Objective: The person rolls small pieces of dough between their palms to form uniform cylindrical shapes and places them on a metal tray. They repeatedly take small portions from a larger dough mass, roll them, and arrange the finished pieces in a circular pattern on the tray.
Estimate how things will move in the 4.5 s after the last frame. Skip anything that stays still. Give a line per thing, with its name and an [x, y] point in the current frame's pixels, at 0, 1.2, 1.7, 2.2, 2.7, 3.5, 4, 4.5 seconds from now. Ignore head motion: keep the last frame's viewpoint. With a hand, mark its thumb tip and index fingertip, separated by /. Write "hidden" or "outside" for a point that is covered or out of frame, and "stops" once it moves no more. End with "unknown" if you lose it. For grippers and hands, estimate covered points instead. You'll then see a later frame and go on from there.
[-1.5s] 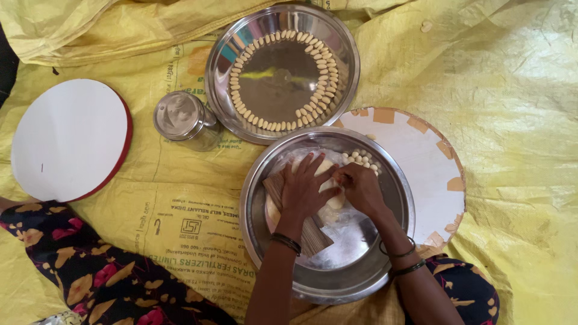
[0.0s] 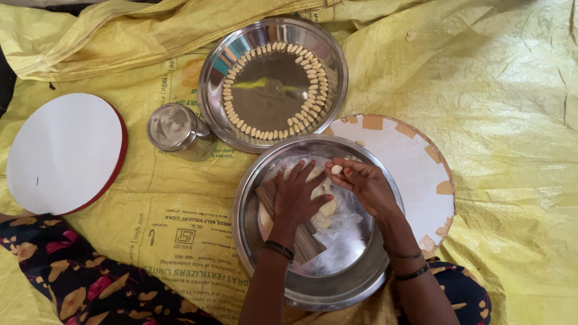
small dough piece: [337, 170] [340, 177] hidden hidden hidden hidden hidden [372, 190]
left hand: [332, 199]/[325, 174] [331, 199]/[324, 173] [271, 143]/[311, 122] [276, 149]/[316, 129] [278, 146]/[317, 129] [294, 144]/[335, 131] [299, 159]/[332, 149] [304, 164]/[306, 160]
right hand: [346, 170]/[335, 164] [342, 177]/[339, 170] [321, 200]/[311, 182] [319, 203]/[317, 173] [324, 213]/[311, 187] [325, 213]/[323, 181] [334, 205]/[333, 195] [369, 194]/[371, 185]

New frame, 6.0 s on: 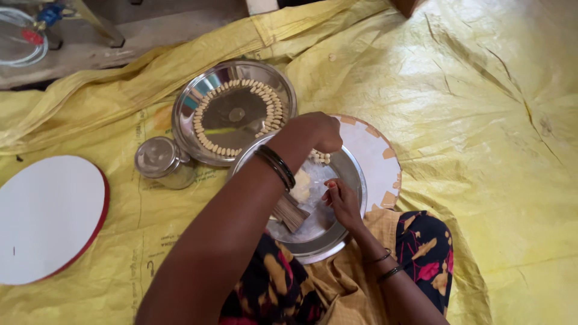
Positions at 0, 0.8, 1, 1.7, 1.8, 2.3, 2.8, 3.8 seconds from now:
left hand: [330, 145]/[327, 137] [282, 149]/[305, 148] [267, 150]/[298, 143] [246, 152]/[284, 140] [249, 152]/[286, 141] [242, 152]/[278, 139] [240, 152]/[276, 139] [243, 158]/[280, 146]
right hand: [331, 183]/[325, 186] [293, 181]/[294, 171] [273, 190]/[280, 169] [260, 203]/[272, 177] [257, 195]/[274, 170] [242, 203]/[258, 175] [247, 212]/[261, 179] [250, 196]/[267, 169]

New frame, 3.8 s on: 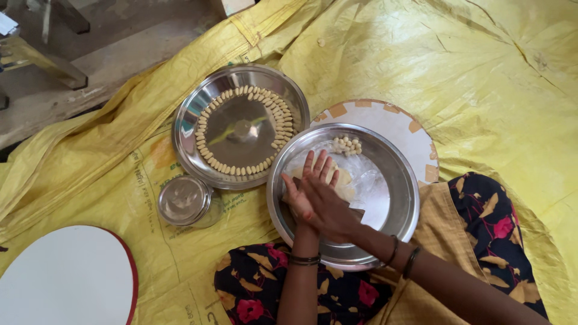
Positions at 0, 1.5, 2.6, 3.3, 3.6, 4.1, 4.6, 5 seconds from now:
left hand: [280, 176]/[312, 152] [310, 179]/[301, 166] [319, 179]/[302, 162] [333, 183]/[317, 161] [333, 182]/[317, 161] [329, 178]/[317, 156] [326, 180]/[331, 167] [329, 182]/[331, 165]
right hand: [306, 213]/[308, 180] [378, 164]/[377, 155] [352, 188]/[354, 184] [358, 164]/[345, 151] [355, 155]/[348, 140] [348, 177]/[343, 166] [348, 172]/[348, 156] [348, 164]/[349, 148]

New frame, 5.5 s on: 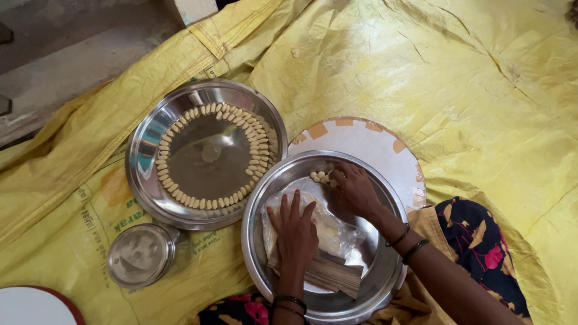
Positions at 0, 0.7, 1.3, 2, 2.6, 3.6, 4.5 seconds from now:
left hand: [313, 223]/[312, 203] [310, 224]/[315, 207] [306, 219]/[304, 202] [299, 228]/[299, 208] [309, 243]/[298, 218] [315, 241]/[301, 216] [313, 241]/[304, 218]
right hand: [328, 190]/[328, 174] [333, 195]/[329, 179] [319, 302]/[313, 298] outside [312, 231]/[305, 225] [310, 224]/[313, 223] [320, 215]/[316, 211]

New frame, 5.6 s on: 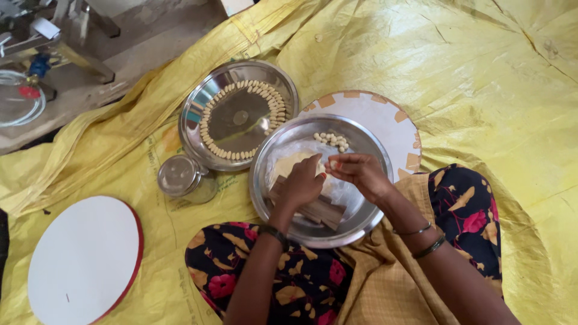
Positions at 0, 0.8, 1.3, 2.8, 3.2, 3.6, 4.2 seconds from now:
small dough piece: [332, 164] [322, 148] [316, 136] [294, 156] [295, 160] hidden hidden
left hand: [324, 173]/[320, 153] [333, 139]/[326, 131] [293, 112]/[308, 111] [279, 128]/[299, 126] [283, 134]/[301, 133] [291, 141]/[310, 143] [273, 129]/[305, 115]
right hand: [340, 164]/[332, 160] [341, 152]/[336, 144] [320, 138]/[312, 132] [320, 163]/[313, 156] [320, 159]/[316, 155] [326, 149]/[323, 146] [308, 162]/[302, 147]

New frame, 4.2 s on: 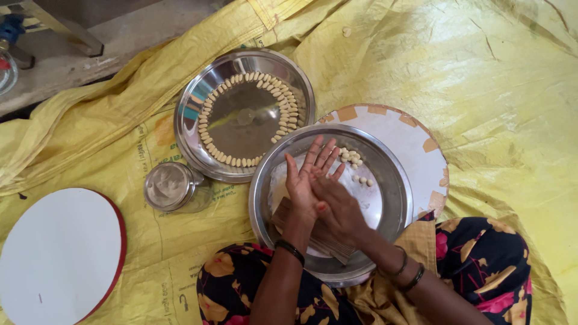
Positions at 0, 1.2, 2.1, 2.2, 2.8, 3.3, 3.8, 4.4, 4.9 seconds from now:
small dough piece: hidden [317, 180] hidden hidden hidden hidden hidden [323, 192] [377, 176]
left hand: [282, 155]/[322, 138] [282, 152]/[321, 132] [279, 151]/[320, 131] [283, 152]/[322, 133] [284, 151]/[324, 133] [289, 153]/[327, 138] [289, 153]/[328, 138] [288, 152]/[316, 141] [259, 183]/[244, 181]
right hand: [321, 204]/[315, 182] [318, 213]/[318, 182] [315, 222]/[314, 186] [314, 214]/[317, 179] [312, 228]/[316, 184] [314, 213]/[321, 176] [315, 227]/[314, 183] [329, 199]/[325, 186] [374, 176]/[374, 173]

